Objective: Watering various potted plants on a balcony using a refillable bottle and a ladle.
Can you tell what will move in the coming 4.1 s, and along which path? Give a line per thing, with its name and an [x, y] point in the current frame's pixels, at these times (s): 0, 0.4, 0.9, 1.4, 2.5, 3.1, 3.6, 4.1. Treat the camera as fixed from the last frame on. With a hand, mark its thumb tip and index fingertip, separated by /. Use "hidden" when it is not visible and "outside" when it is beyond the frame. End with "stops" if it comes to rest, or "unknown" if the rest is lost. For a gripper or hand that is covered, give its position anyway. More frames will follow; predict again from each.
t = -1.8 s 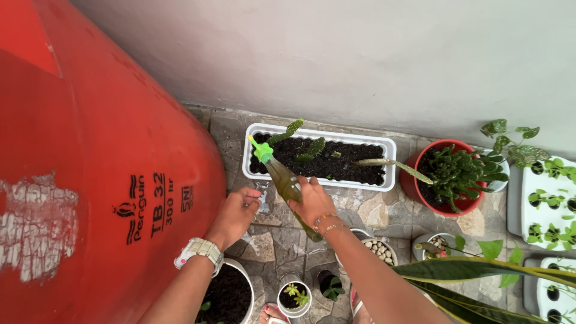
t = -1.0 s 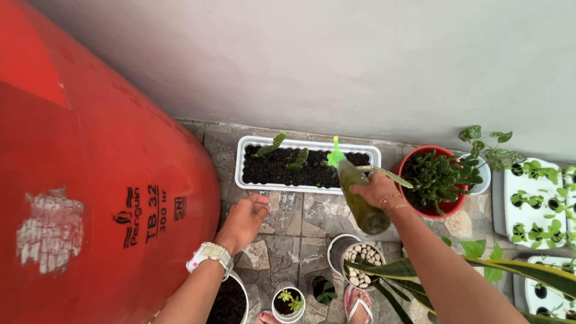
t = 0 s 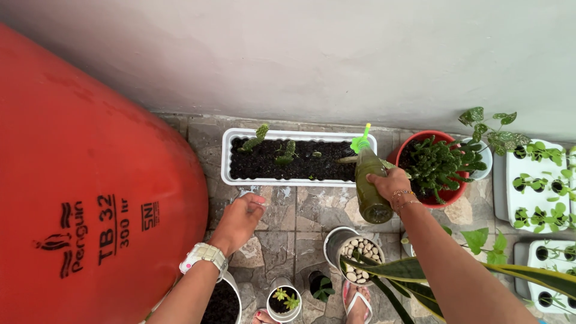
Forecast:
clear greenish plastic bottle: [372, 185] [357, 188] [350, 191] [345, 194] [343, 196] [353, 194] [345, 195] [334, 198]
green sprinkler nozzle cap: [361, 142] [343, 144] [332, 147] [325, 150] [322, 157] [336, 146] [331, 149] [320, 150]
left hand: [260, 209]/[262, 202] [264, 204]/[266, 198] [260, 195]/[261, 188] [260, 199]/[261, 192] [265, 201]/[265, 195] [265, 203]/[265, 196] stops
right hand: [368, 176]/[376, 177] [353, 180]/[367, 179] [346, 184]/[363, 178] [341, 188]/[355, 182] [338, 184]/[348, 191] [344, 187]/[361, 192] [337, 191]/[356, 199] [328, 193]/[344, 198]

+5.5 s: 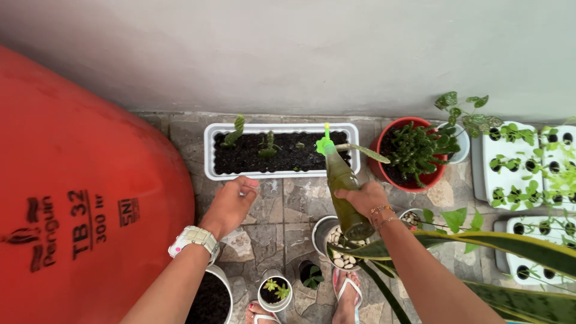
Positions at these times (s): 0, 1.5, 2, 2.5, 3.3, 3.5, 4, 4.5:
clear greenish plastic bottle: [347, 195] [319, 152] [331, 166] [343, 175] [320, 187] [329, 187] [346, 179] [315, 188]
green sprinkler nozzle cap: [325, 145] [271, 124] [290, 133] [310, 135] [289, 143] [299, 144] [322, 132] [286, 142]
left hand: [254, 193]/[254, 186] [223, 200]/[224, 193] [229, 199]/[229, 192] [232, 199]/[233, 192] [236, 201]/[237, 193] [237, 201]/[239, 193] stops
right hand: [338, 194]/[361, 198] [309, 149]/[333, 139] [322, 164]/[343, 163] [336, 172]/[352, 169] [311, 185]/[334, 185] [320, 185]/[345, 181] [339, 174]/[360, 176] [310, 181]/[323, 185]

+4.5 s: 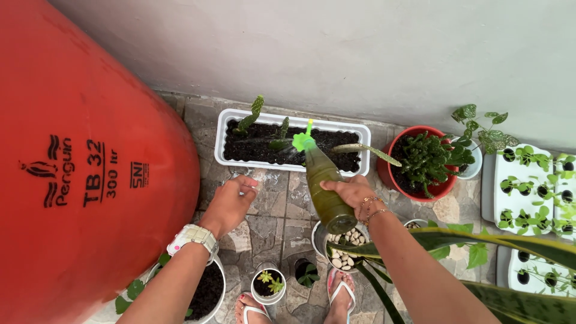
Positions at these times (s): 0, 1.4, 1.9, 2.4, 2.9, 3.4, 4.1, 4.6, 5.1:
clear greenish plastic bottle: [328, 191] [305, 208] [313, 257] outside outside outside outside [377, 288] [376, 269]
green sprinkler nozzle cap: [304, 141] [348, 106] [396, 120] hidden outside outside outside outside [419, 299]
left hand: [253, 192]/[254, 185] [290, 190]/[265, 163] [360, 246]/[318, 184] outside outside outside outside [381, 296]/[394, 267] [389, 269]/[386, 249]
right hand: [324, 183]/[335, 189] [295, 217]/[318, 213] [298, 289]/[339, 240] outside outside outside outside [456, 302]/[454, 293] [402, 280]/[399, 271]

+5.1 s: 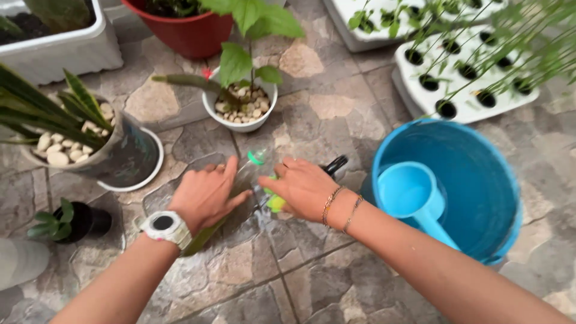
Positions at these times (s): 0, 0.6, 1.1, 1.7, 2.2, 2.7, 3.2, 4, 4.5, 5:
clear greenish plastic bottle: [225, 205] [238, 213] [301, 217] [362, 208] [371, 209] [365, 209] stops
green sprinkler nozzle cap: [275, 196] [278, 192] [289, 205] [307, 227] [307, 227] [307, 227] [307, 227] hidden hidden hidden
light blue plastic ladle: [412, 198] [412, 198] [412, 198] [426, 195] [419, 204] [463, 185] [468, 174] [472, 169] [474, 168] [479, 165]
left hand: [249, 195]/[229, 159] [258, 214]/[246, 183] [324, 215]/[310, 175] [386, 211]/[369, 174] [401, 198]/[377, 168] [390, 194]/[369, 169] [391, 195]/[378, 169] [392, 198]/[376, 169] stops
right hand: [281, 204]/[262, 185] [286, 210]/[281, 202] [356, 198]/[363, 193] [427, 203]/[435, 200] [427, 214]/[433, 209] [465, 198]/[477, 211] [458, 191]/[471, 210] [459, 189]/[476, 205] [460, 187]/[482, 200] [461, 185]/[484, 197]

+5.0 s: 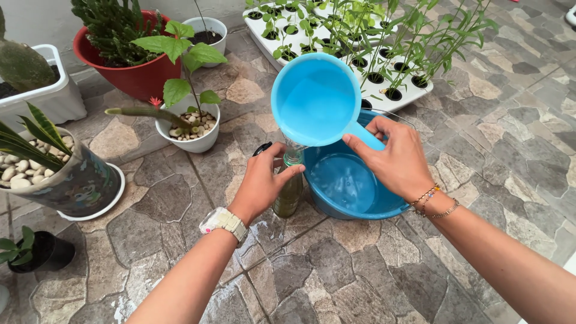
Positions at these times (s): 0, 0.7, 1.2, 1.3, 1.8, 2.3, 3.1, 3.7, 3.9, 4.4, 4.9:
light blue plastic ladle: [319, 102] [320, 98] [319, 99] [319, 99] [315, 100] [315, 100] [315, 100] [314, 100] [319, 98] [354, 176] [340, 175]
left hand: [305, 169]/[288, 153] [305, 168]/[289, 148] [304, 169]/[289, 149] [304, 169]/[289, 149] [304, 168]/[288, 149] [305, 168]/[289, 147] [305, 168]/[291, 147] [305, 167]/[290, 146] [304, 166]/[290, 147] [304, 170]/[286, 131] [307, 169]/[288, 149]
right hand: [346, 140]/[370, 147] [348, 137]/[372, 143] [347, 137]/[372, 143] [347, 137]/[372, 143] [343, 137]/[369, 143] [344, 140]/[370, 144] [344, 144]/[371, 147] [343, 146]/[369, 147] [347, 143]/[371, 145] [372, 187]/[378, 181] [361, 195]/[363, 192]

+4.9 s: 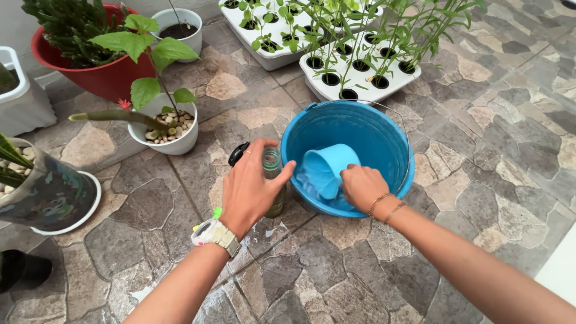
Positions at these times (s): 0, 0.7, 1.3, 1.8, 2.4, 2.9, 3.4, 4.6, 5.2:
light blue plastic ladle: [329, 170] [332, 115] [309, 98] [305, 100] [300, 98] [298, 95] [292, 93] [287, 95] [343, 163]
left hand: [293, 166]/[273, 146] [286, 164]/[271, 144] [291, 163]/[279, 142] [290, 163]/[277, 141] [288, 163]/[272, 143] [288, 164]/[271, 141] [286, 164]/[268, 142] [285, 165]/[267, 146] [283, 162]/[266, 136]
right hand: [351, 188]/[353, 186] [358, 144]/[375, 152] [342, 136]/[368, 142] [339, 137]/[368, 141] [334, 136]/[362, 138] [333, 135]/[361, 136] [329, 136]/[357, 135] [327, 142]/[352, 141] [361, 174]/[369, 171]

